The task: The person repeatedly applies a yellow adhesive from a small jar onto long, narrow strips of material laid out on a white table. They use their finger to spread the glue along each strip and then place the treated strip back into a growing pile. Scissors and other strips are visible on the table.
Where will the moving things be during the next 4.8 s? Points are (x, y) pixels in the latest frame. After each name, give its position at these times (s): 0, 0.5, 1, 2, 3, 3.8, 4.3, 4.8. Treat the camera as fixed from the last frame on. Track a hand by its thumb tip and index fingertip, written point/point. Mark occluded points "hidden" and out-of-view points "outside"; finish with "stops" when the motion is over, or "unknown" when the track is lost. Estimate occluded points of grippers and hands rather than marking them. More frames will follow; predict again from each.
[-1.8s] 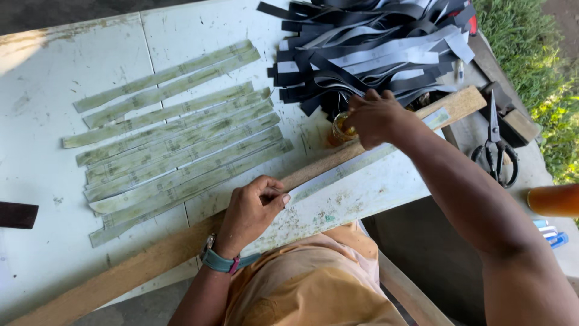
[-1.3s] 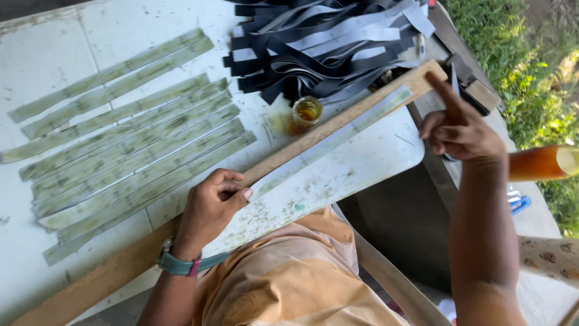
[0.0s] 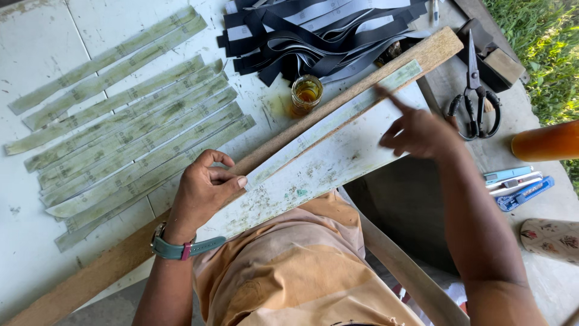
long narrow strip with pale backing: (333, 121) (329, 118) (320, 126) (323, 120) (327, 118) (323, 119) (317, 115) (317, 114)
left hand: (243, 180)/(231, 165) (241, 176)/(231, 162) (246, 173)/(230, 157) (243, 169)/(230, 156) (240, 168)/(226, 156) (228, 159)/(222, 152) (223, 159)/(218, 153) (237, 172)/(231, 165)
right hand: (381, 143)/(383, 84) (350, 160)/(343, 103) (321, 118)/(317, 99) (369, 150)/(355, 79) (358, 147)/(351, 96) (295, 194)/(292, 129) (284, 215)/(254, 170) (304, 177)/(286, 129)

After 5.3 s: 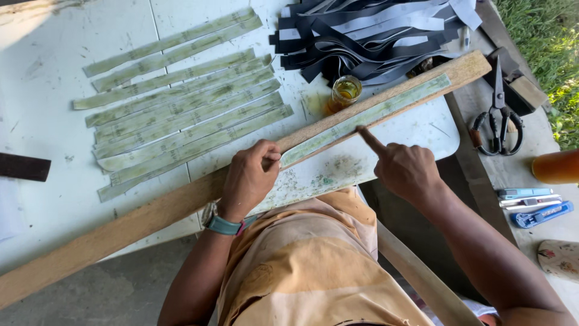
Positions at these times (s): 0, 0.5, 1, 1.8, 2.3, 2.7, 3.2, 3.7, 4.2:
long narrow strip with pale backing: (365, 117) (358, 124) (361, 124) (373, 118) (371, 119) (372, 125) (374, 117) (377, 124) (399, 113)
left hand: (279, 158)/(276, 148) (280, 159)/(274, 146) (280, 161)/(273, 150) (281, 160)/(273, 149) (282, 161)/(272, 151) (283, 163)/(274, 154) (281, 162)/(273, 153) (284, 166)/(275, 157) (358, 154)/(346, 140)
right hand: (389, 153)/(385, 128) (356, 108)/(352, 94) (353, 109)/(345, 91) (363, 182)/(355, 125) (405, 156)/(403, 110) (436, 140)/(435, 109) (435, 132)/(443, 81) (455, 115)/(453, 84) (379, 139)/(366, 76)

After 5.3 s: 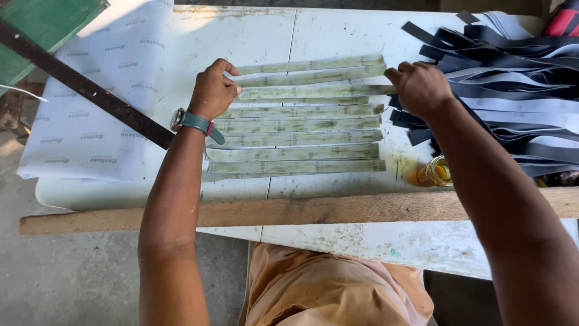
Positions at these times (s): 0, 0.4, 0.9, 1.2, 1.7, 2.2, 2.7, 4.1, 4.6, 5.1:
long narrow strip with pale backing: (315, 91) (302, 97) (302, 94) (301, 94) (310, 103) stops
long narrow strip with pale backing: hidden hidden hidden hidden outside outside (533, 256) (497, 215) (488, 207) (481, 207)
left hand: (240, 87)/(235, 74) (215, 87)/(220, 86) (219, 93)/(221, 82) (221, 97)/(226, 84) (240, 98)/(239, 98) (413, 169)/(427, 119) (439, 226)/(439, 217) (382, 209)/(376, 195) (382, 208)/(375, 191) (377, 204)/(374, 192)
right hand: (401, 81)/(392, 74) (413, 77)/(395, 59) (528, 95)/(551, 61) (567, 123)/outside (525, 136)/(546, 107) outside (516, 266)/(547, 201) outside (482, 194)/(446, 168) outside

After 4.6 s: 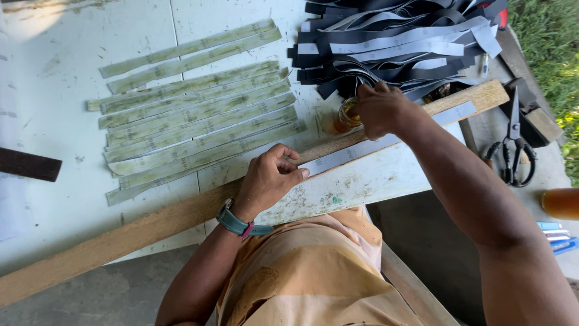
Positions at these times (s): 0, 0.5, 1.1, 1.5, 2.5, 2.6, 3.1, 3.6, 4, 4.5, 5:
left hand: (306, 174)/(294, 159) (300, 171)/(294, 161) (301, 174)/(294, 166) (300, 176)/(293, 165) (294, 167)/(288, 161) (295, 168)/(288, 162) (300, 173)/(290, 157) (302, 171)/(295, 155) (301, 166)/(295, 153) stops
right hand: (379, 131)/(347, 117) (469, 149)/(469, 84) (471, 155)/(484, 105) (441, 176)/(450, 118) (421, 179)/(416, 127) (414, 179)/(411, 128) (385, 137)/(372, 106) (385, 126)/(349, 122) (441, 175)/(436, 100) (371, 210)/(371, 147) (362, 198)/(373, 140)

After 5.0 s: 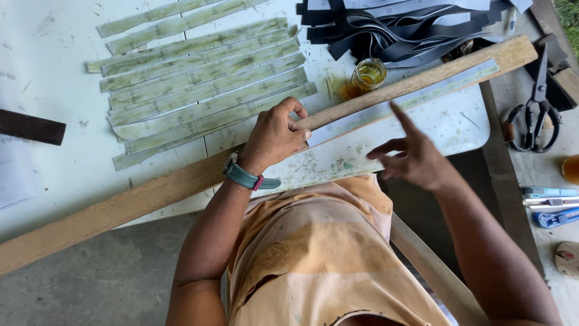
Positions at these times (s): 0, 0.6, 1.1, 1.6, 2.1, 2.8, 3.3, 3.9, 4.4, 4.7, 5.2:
left hand: (310, 133)/(304, 117) (309, 131)/(302, 117) (313, 135)/(306, 120) (312, 142)/(304, 128) (311, 138)/(305, 126) (311, 136)/(304, 123) (311, 144)/(302, 125) (308, 146)/(302, 128) stops
right hand: (375, 165)/(389, 105) (335, 184)/(320, 142) (378, 162)/(369, 129) (506, 100)/(491, 73) (480, 84)/(462, 54) (425, 94)/(379, 86) (509, 121)/(497, 71) (489, 123)/(497, 65) (460, 129)/(470, 71) (432, 148)/(438, 98) (405, 162)/(396, 113)

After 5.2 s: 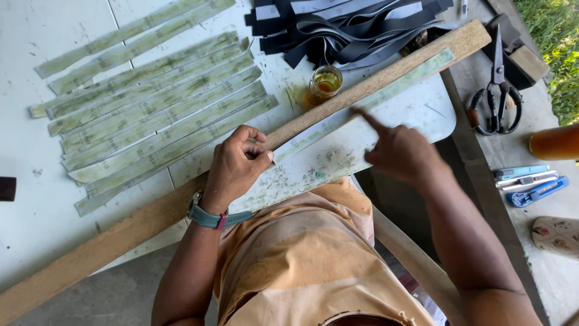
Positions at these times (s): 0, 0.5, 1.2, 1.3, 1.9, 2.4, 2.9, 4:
long narrow strip with pale backing: (362, 106) (351, 117) (350, 109) (354, 105) stops
left hand: (271, 155)/(262, 139) (268, 143)/(266, 136) (268, 145)/(265, 131) (267, 146)/(263, 131) (259, 139)/(254, 127) (262, 139)/(256, 126) (256, 135)/(254, 125) (267, 147)/(265, 142)
right hand: (368, 158)/(353, 109) (351, 101)/(346, 80) (354, 102)/(340, 81) (391, 112)/(386, 67) (331, 184)/(318, 120) (331, 176)/(337, 106) (308, 180)/(280, 133) (331, 162)/(310, 121)

